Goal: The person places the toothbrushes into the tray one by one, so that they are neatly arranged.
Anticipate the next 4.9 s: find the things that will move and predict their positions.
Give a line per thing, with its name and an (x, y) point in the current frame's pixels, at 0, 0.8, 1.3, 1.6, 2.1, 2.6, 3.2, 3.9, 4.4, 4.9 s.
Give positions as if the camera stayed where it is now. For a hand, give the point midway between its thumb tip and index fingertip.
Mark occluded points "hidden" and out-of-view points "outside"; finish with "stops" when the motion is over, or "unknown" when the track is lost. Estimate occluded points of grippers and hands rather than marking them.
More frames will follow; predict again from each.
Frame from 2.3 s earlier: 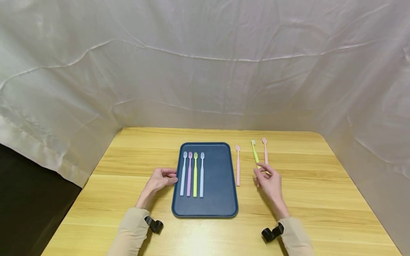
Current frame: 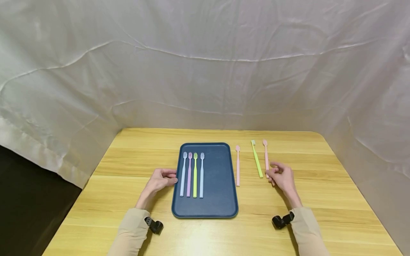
pink toothbrush: (267, 159) (267, 163) (267, 167) (267, 167) (267, 168) (267, 168) (267, 168) (267, 166) (266, 164) (261, 163)
right hand: (269, 167) (270, 165) (269, 168) (268, 166) (267, 167) (267, 167) (267, 168) (267, 167) (266, 165) (261, 165)

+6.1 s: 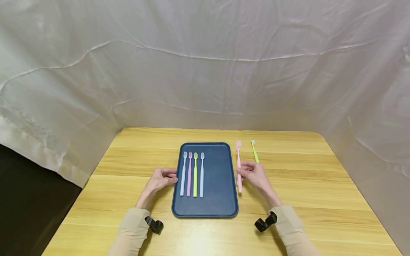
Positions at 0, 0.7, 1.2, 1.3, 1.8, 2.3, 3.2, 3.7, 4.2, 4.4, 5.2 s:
pink toothbrush: (239, 166) (229, 168) (221, 169) (220, 169) (216, 170) (213, 171) (211, 173) stops
right hand: (239, 168) (228, 169) (221, 170) (220, 170) (216, 171) (213, 172) (211, 174) stops

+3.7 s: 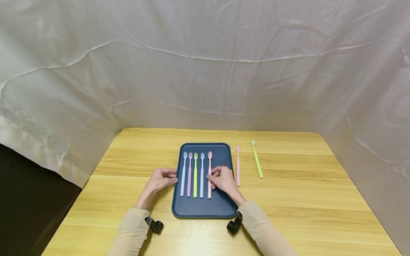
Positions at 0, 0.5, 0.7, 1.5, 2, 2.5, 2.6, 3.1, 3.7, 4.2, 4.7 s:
right hand: (210, 175) (210, 174) (210, 176) (210, 176) (210, 176) (210, 176) (210, 176) (210, 176) (212, 176) (221, 174) (238, 171)

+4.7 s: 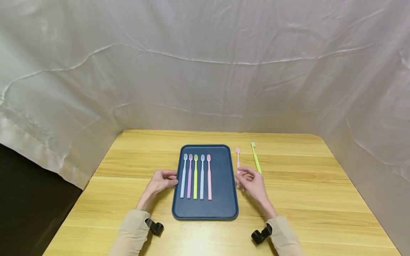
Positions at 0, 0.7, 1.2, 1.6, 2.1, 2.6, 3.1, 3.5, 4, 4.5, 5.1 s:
lime green toothbrush: (257, 161) (257, 161) (256, 160) (257, 163) (257, 170) (257, 170) (256, 174) (255, 174) stops
right hand: (238, 173) (261, 167) (260, 168) (260, 171) (260, 174) (260, 169) (257, 172) (256, 174) (257, 175) (258, 173) (255, 171)

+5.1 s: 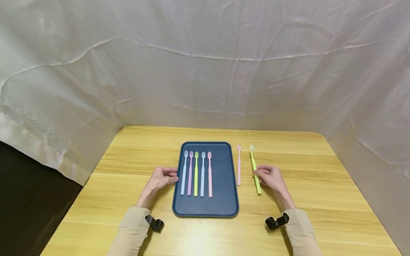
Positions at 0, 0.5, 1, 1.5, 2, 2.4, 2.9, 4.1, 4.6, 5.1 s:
lime green toothbrush: (255, 169) (251, 169) (246, 169) (238, 171) (230, 171) (225, 172) (221, 172) (219, 174) stops
right hand: (256, 170) (253, 171) (247, 171) (238, 171) (230, 171) (226, 172) (221, 172) (219, 174) stops

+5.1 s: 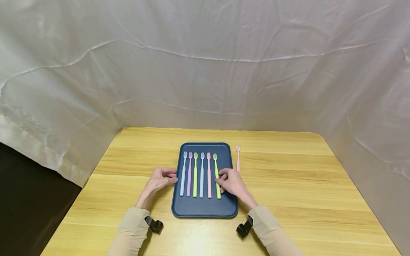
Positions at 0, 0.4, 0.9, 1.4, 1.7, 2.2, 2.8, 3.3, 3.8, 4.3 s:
right hand: (218, 176) (218, 175) (217, 175) (217, 175) (217, 175) (217, 175) (220, 174) (231, 172) (241, 170) (242, 170)

